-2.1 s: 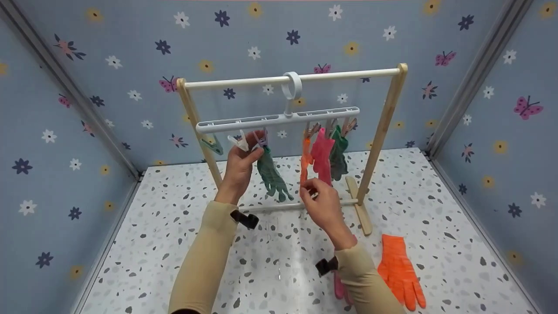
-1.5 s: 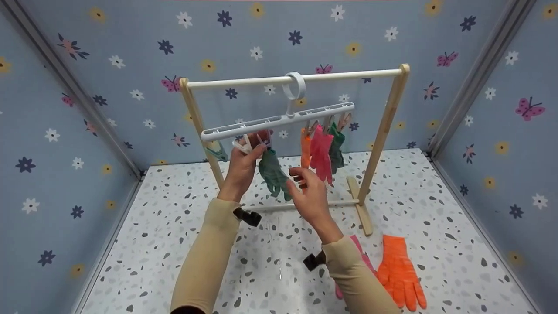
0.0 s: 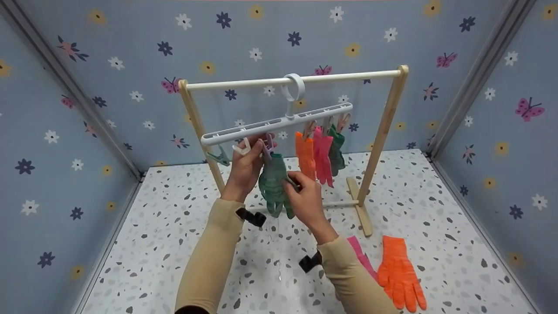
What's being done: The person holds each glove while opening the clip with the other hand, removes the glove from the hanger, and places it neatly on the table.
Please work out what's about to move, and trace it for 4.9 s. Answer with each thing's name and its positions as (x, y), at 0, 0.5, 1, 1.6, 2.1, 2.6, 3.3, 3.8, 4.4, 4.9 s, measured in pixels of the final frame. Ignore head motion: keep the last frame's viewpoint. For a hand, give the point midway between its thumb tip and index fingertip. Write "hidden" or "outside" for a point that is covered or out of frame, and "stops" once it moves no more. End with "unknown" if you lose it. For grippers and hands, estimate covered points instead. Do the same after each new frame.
green glove: (275, 185) (272, 190) (274, 193) (283, 200) (289, 209) (297, 222) (309, 233) (316, 248) (312, 265) (313, 271)
left hand: (258, 134) (256, 133) (253, 133) (248, 131) stops
right hand: (276, 174) (274, 180) (277, 184) (285, 191) (291, 200) (299, 211) (310, 221) (316, 232) (311, 247) (315, 253)

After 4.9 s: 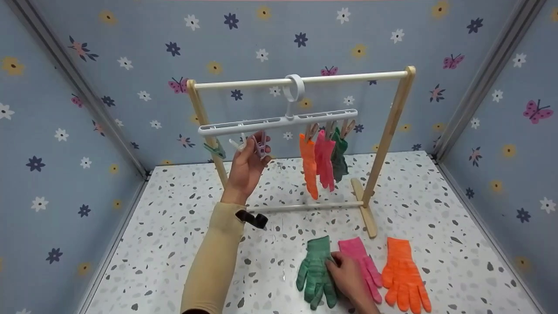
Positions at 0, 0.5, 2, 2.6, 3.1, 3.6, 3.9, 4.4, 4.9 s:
left hand: (252, 133) (252, 134) (256, 145) (269, 150) (276, 147) (282, 145) (286, 142) (291, 141) (295, 144)
right hand: (320, 254) (324, 253) (334, 234) (332, 198) (323, 166) (319, 145) (319, 138) (314, 133) (307, 130)

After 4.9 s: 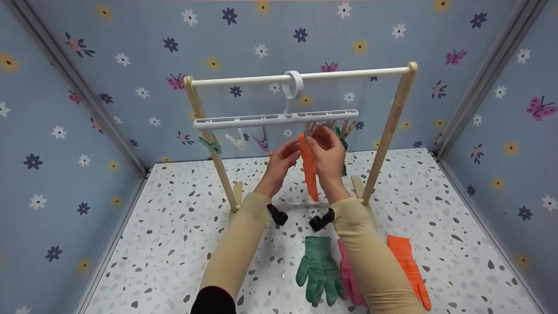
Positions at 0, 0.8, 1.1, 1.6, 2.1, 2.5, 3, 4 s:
orange glove: (309, 167) (310, 174) (308, 169) (308, 172) (307, 172) (307, 173) (308, 176) (297, 190)
left hand: (295, 142) (300, 145) (297, 144) (297, 145) (297, 147) (295, 149) (295, 153) (281, 166)

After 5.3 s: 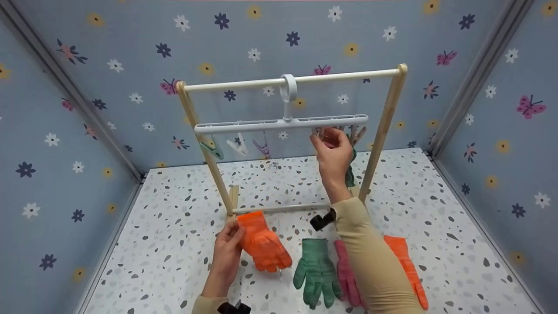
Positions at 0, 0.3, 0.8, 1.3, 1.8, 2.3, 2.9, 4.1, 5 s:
orange glove: (263, 242) (260, 251) (259, 255) (269, 264) (272, 268) (275, 274) stops
left hand: (239, 221) (236, 228) (239, 233) (251, 239) (256, 241) (257, 240) (258, 241) (253, 240) (254, 219)
right hand: (312, 129) (313, 128) (313, 127) (314, 127) (314, 128) (316, 127) (318, 126) (322, 128) (329, 126)

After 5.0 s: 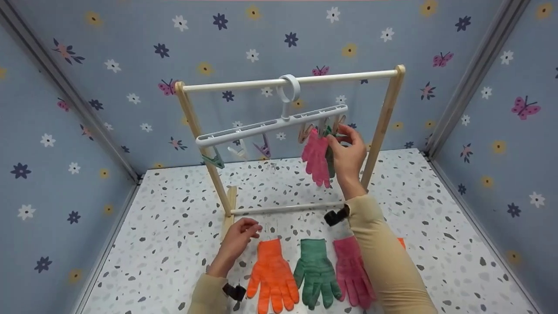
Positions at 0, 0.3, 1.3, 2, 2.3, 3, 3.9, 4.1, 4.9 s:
pink glove: (316, 157) (316, 157) (316, 157) (316, 157) (316, 157) (317, 162) (318, 167) stops
left hand: (253, 220) (261, 208) (285, 170) (294, 145) (299, 141) (305, 143) (308, 147) stops

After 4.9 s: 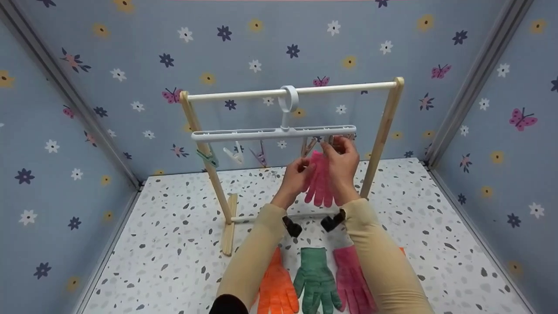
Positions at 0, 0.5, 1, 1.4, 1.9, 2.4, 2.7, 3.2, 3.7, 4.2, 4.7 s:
pink glove: (320, 179) (318, 180) (316, 182) (315, 183) (311, 188) (300, 191) (294, 195) (283, 201) (271, 211) (258, 223) (240, 241)
left hand: (309, 159) (308, 161) (306, 163) (304, 166) (297, 170) (287, 172) (281, 177) (270, 183) (257, 192) (244, 205) (225, 222)

